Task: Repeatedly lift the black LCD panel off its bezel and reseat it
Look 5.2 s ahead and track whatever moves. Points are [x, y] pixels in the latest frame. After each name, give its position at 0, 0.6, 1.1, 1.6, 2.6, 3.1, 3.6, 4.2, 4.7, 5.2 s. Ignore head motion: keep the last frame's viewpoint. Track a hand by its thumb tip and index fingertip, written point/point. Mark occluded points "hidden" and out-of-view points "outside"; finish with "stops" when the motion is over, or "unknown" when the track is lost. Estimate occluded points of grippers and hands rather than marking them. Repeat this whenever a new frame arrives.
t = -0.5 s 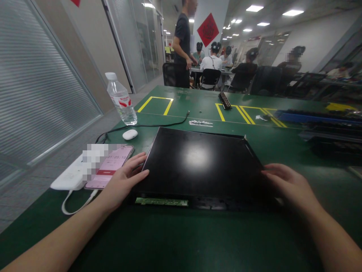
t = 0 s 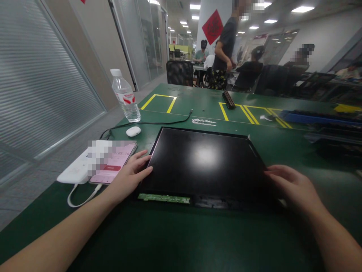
left hand: [153, 166]/[154, 157] [155, 167]/[155, 158] [155, 174]/[156, 160] [148, 188]/[157, 167] [145, 187]/[159, 176] [148, 185]/[155, 169] [145, 173]/[150, 162] [147, 173]/[151, 163] [145, 171]/[153, 163] [144, 171]/[152, 163]

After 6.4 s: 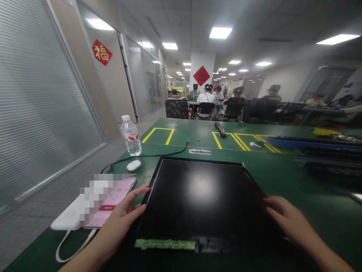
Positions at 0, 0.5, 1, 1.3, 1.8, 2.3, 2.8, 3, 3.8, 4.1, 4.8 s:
black LCD panel: [204, 196] [203, 194] [203, 195] [203, 195] [203, 195] [206, 192] [214, 190] [214, 196] [285, 185] [310, 194] [312, 193]
left hand: [150, 202]/[150, 189] [151, 203]/[146, 187] [154, 205]/[148, 187] [153, 207]/[153, 189] [148, 207]/[151, 186] [150, 208]/[151, 183] [143, 201]/[145, 179] [140, 200]/[146, 179] [160, 229]/[165, 202] [162, 230]/[166, 207] [155, 232]/[164, 208]
right hand: [266, 203]/[261, 202] [266, 204]/[260, 202] [267, 206]/[260, 202] [268, 206]/[260, 202] [269, 207]/[260, 202] [268, 198]/[264, 193] [287, 195]/[273, 191] [282, 203]/[278, 205] [327, 208]/[330, 203] [348, 209]/[357, 206] [332, 210]/[345, 210]

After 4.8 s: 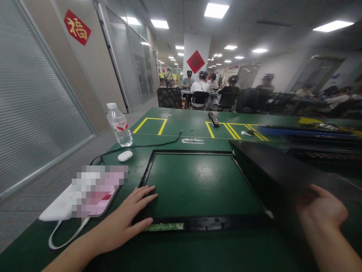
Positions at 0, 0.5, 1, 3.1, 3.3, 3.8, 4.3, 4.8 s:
black LCD panel: [291, 175] [276, 169] [275, 168] hidden hidden [210, 184] [205, 186] [190, 180]
left hand: [149, 217]/[157, 195] [150, 218]/[158, 196] [151, 217]/[158, 195] [133, 188]/[144, 176] [127, 183]/[144, 175] [128, 189]/[143, 177] [126, 192]/[136, 175] [120, 189]/[129, 169]
right hand: [306, 189]/[316, 188] [297, 184]/[301, 186] [302, 184]/[301, 187] unknown

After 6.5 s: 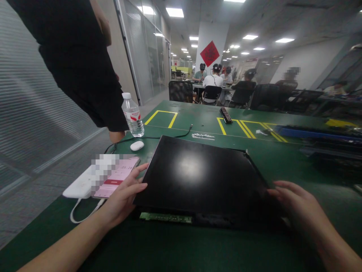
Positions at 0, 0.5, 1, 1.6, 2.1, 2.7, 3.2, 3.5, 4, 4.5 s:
right hand: [274, 186]/[274, 184] [273, 187]/[273, 185] [270, 189]/[270, 186] [270, 189]/[269, 188] stops

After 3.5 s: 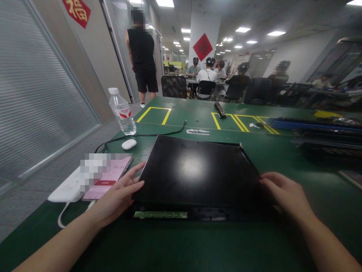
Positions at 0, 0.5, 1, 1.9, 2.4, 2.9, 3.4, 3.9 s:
left hand: [148, 178]/[146, 162] [148, 179]/[148, 163] [148, 179]/[148, 165] [148, 181]/[148, 165] [147, 178]/[146, 163] [148, 179]/[147, 164] [148, 176]/[150, 161] [151, 181]/[152, 168]

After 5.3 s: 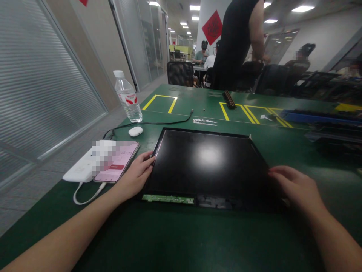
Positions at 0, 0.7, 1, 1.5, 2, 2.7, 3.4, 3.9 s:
left hand: [154, 164]/[161, 160] [151, 165]/[159, 160] [152, 165]/[160, 160] [157, 184]/[160, 164] [154, 189]/[159, 163] [153, 187]/[162, 168] [155, 187]/[160, 166] [152, 174]/[156, 165]

